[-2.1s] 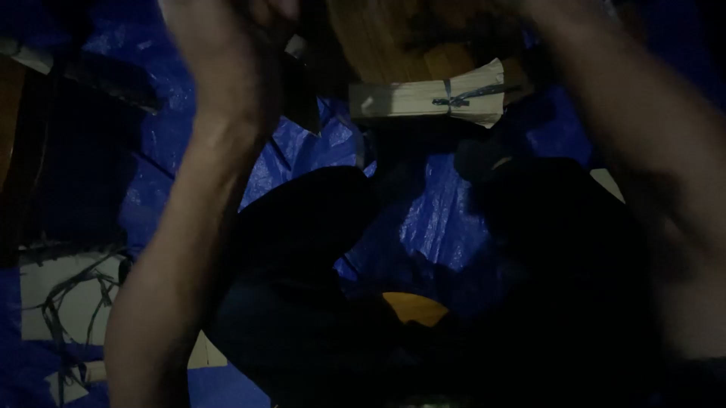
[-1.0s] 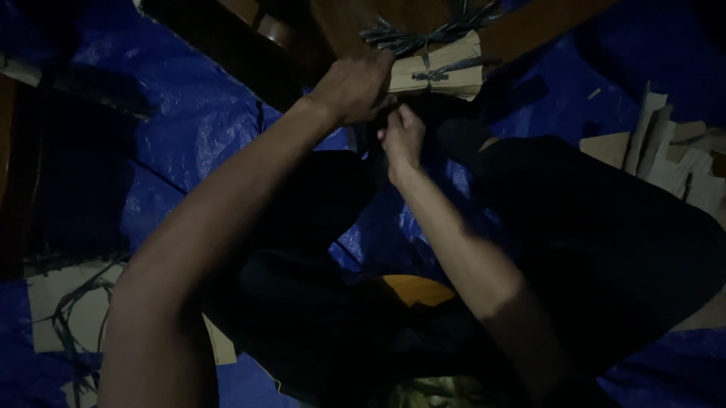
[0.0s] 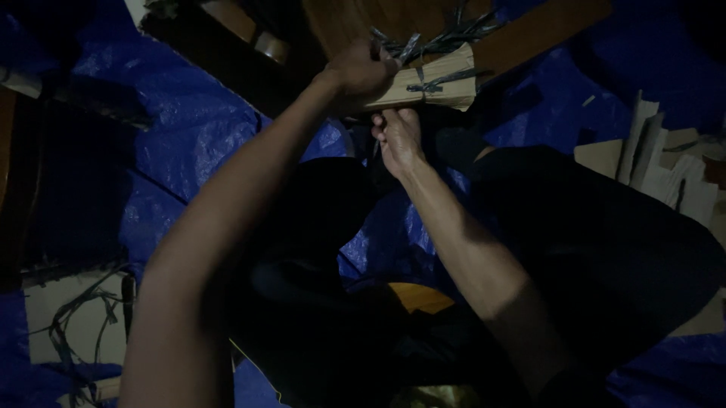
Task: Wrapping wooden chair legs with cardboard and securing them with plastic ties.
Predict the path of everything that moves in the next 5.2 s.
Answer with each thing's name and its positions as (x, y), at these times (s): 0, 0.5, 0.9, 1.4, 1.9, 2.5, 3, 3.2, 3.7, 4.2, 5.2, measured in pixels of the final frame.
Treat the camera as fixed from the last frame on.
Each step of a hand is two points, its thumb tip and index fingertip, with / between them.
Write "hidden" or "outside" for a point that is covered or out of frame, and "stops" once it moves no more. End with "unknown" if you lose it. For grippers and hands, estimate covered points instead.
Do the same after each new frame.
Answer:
gray plastic tie strip: (391, 79) (376, 44) (374, 44) (376, 33) (374, 36) (380, 44) (377, 113) (382, 96) (399, 62) (375, 67) (396, 85)
left hand: (392, 63)/(378, 67) (386, 57)/(375, 52) (381, 59)/(370, 55) (379, 42)/(375, 39) (379, 50)/(368, 49) (383, 51)/(372, 52) (370, 8)/(368, 12) (380, 25)/(372, 27) (383, 74)/(379, 63) (371, 69)/(363, 57) (383, 88)/(379, 83)
right hand: (382, 106)/(381, 107) (402, 116)/(401, 121) (449, 161)/(431, 148) (391, 112)/(399, 98) (396, 101)/(401, 107) (380, 106)/(379, 112) (382, 132)/(383, 120) (391, 122)/(382, 113) (401, 63)/(403, 65) (385, 58)/(390, 56) (396, 76)/(393, 70)

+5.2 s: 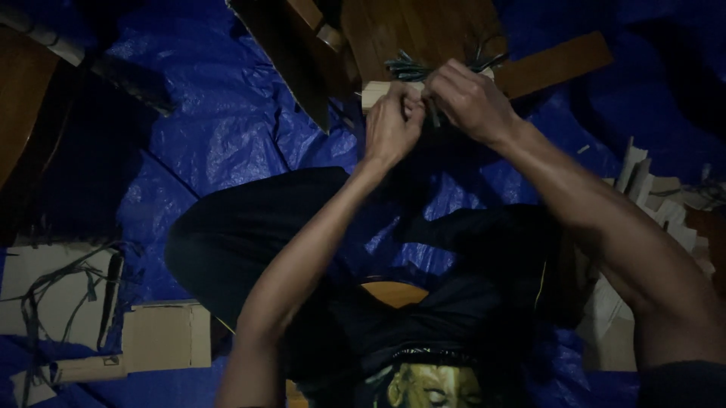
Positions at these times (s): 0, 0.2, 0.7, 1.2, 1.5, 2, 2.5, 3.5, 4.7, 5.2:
gray plastic tie strip: (431, 107) (433, 111) (429, 101) (425, 103) (424, 105) (420, 100) (431, 77) (427, 107) (424, 102) (424, 101)
left hand: (418, 108)/(414, 102) (413, 99)/(413, 88) (417, 128)/(413, 123) (417, 139)/(413, 142) (418, 137)/(414, 143) (416, 136)/(411, 140) (425, 79)/(417, 81) (395, 90)/(406, 86) (415, 95)/(420, 87) (414, 95)/(411, 89)
right hand: (433, 99)/(432, 93) (435, 97)/(433, 95) (443, 74)/(446, 79) (434, 66)/(445, 78) (428, 98)/(433, 91) (427, 88)/(427, 89) (428, 99)/(423, 95) (422, 99)/(429, 107) (428, 99)/(433, 93) (429, 112)/(437, 113)

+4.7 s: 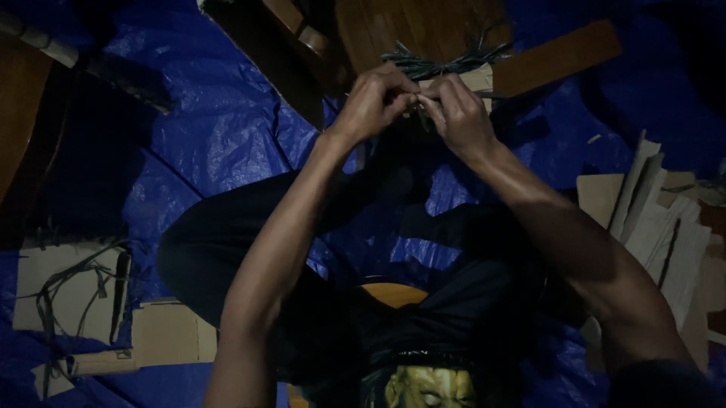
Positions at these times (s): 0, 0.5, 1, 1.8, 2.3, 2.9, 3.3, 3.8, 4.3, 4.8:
bundle of gray plastic ties: (445, 65) (445, 65) (445, 65) (445, 65) (445, 65) (440, 78) (436, 98) (444, 29) (467, 30) (469, 28)
gray plastic tie strip: (419, 104) (419, 104) (421, 100) (446, 106) stops
left hand: (411, 96)/(416, 88) (410, 96)/(407, 90) (406, 86)/(403, 80) (405, 80)/(405, 75) (402, 45)/(394, 47) (414, 58)/(415, 76) (407, 63)/(411, 88) (412, 43)/(407, 47) (420, 35)/(406, 18) (426, 30)/(420, 24)
right hand: (425, 99)/(429, 94) (425, 114)/(434, 115) (427, 123)/(436, 123) (605, 264)/(609, 269) (594, 138)/(590, 138) outside (420, 49)/(423, 42) (449, 49)/(454, 28) (469, 44)/(473, 30) (473, 44)/(474, 30)

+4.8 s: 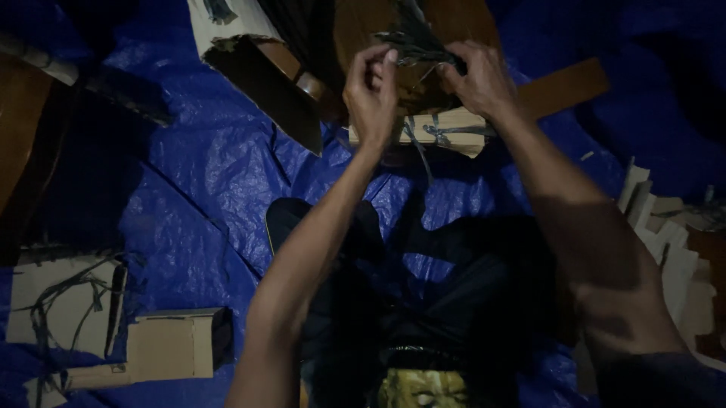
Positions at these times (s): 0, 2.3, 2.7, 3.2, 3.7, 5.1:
bundle of gray plastic ties: (437, 52) (395, 54) (430, 71) stops
gray plastic tie strip: hidden (396, 79) (394, 69) (391, 60) (389, 53) (393, 84)
left hand: (393, 55)/(387, 49) outside/(355, 13) (380, 115)/(394, 81) (384, 136)/(395, 106) (400, 92)/(381, 69) (388, 133)/(395, 120)
right hand: (443, 66)/(444, 52) (407, 93)/(389, 77) (393, 220)/(385, 211) (401, 132)/(398, 118) (399, 129)/(388, 115) (397, 42)/(400, 57)

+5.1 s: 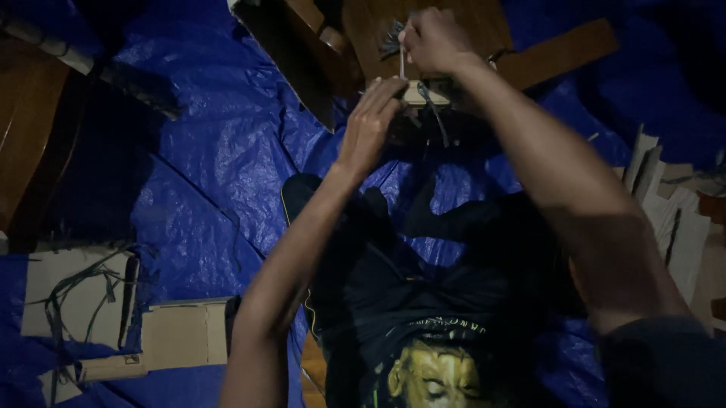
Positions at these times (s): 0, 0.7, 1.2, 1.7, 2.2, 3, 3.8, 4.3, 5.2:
gray plastic tie strip: (402, 66) (408, 82) (407, 79) (402, 98) (400, 100) (400, 96) (400, 105) (407, 109) (401, 101)
left hand: (397, 114)/(404, 100) (405, 99)/(401, 84) (405, 97)/(401, 87) (400, 117)/(397, 116) (398, 115)/(394, 113) (400, 119)/(396, 122) (396, 120)/(399, 124) (399, 131)/(403, 121) (392, 146)/(393, 148)
right hand: (404, 24)/(407, 40) (415, 128)/(420, 116) (398, 124)/(395, 117) (400, 129)/(395, 122) (402, 133)/(402, 138) (405, 79)/(409, 76) (399, 94)/(400, 89) (397, 70)/(404, 73) (405, 54)/(409, 57)

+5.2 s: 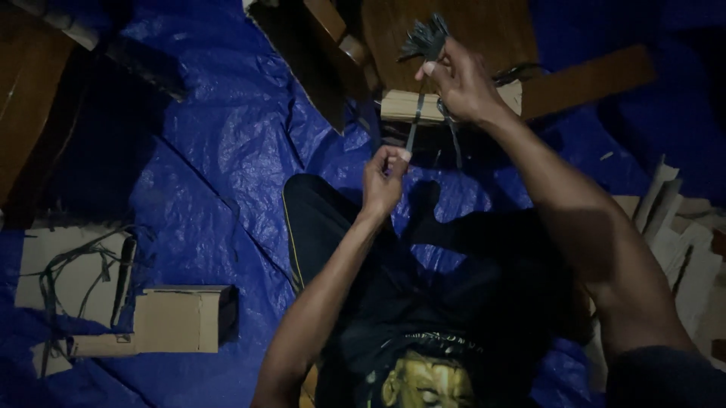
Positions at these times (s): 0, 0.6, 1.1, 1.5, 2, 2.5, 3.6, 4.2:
gray plastic tie strip: (419, 110) (417, 108) (414, 104) (390, 129) (430, 75) (415, 75) (423, 72) hidden
left hand: (405, 154)/(406, 156) (404, 145)/(400, 141) (421, 129)/(417, 124) (404, 114)/(405, 104) (423, 78)/(427, 67) (418, 81)/(423, 77) (415, 67)/(409, 60) (417, 62)/(406, 56)
right hand: (428, 64)/(431, 67) (423, 61)/(428, 66) (420, 60)/(426, 64) (432, 58)/(433, 58) (434, 76)/(436, 74) (431, 169)/(436, 148) (432, 62)/(430, 66) (426, 76)/(420, 68)

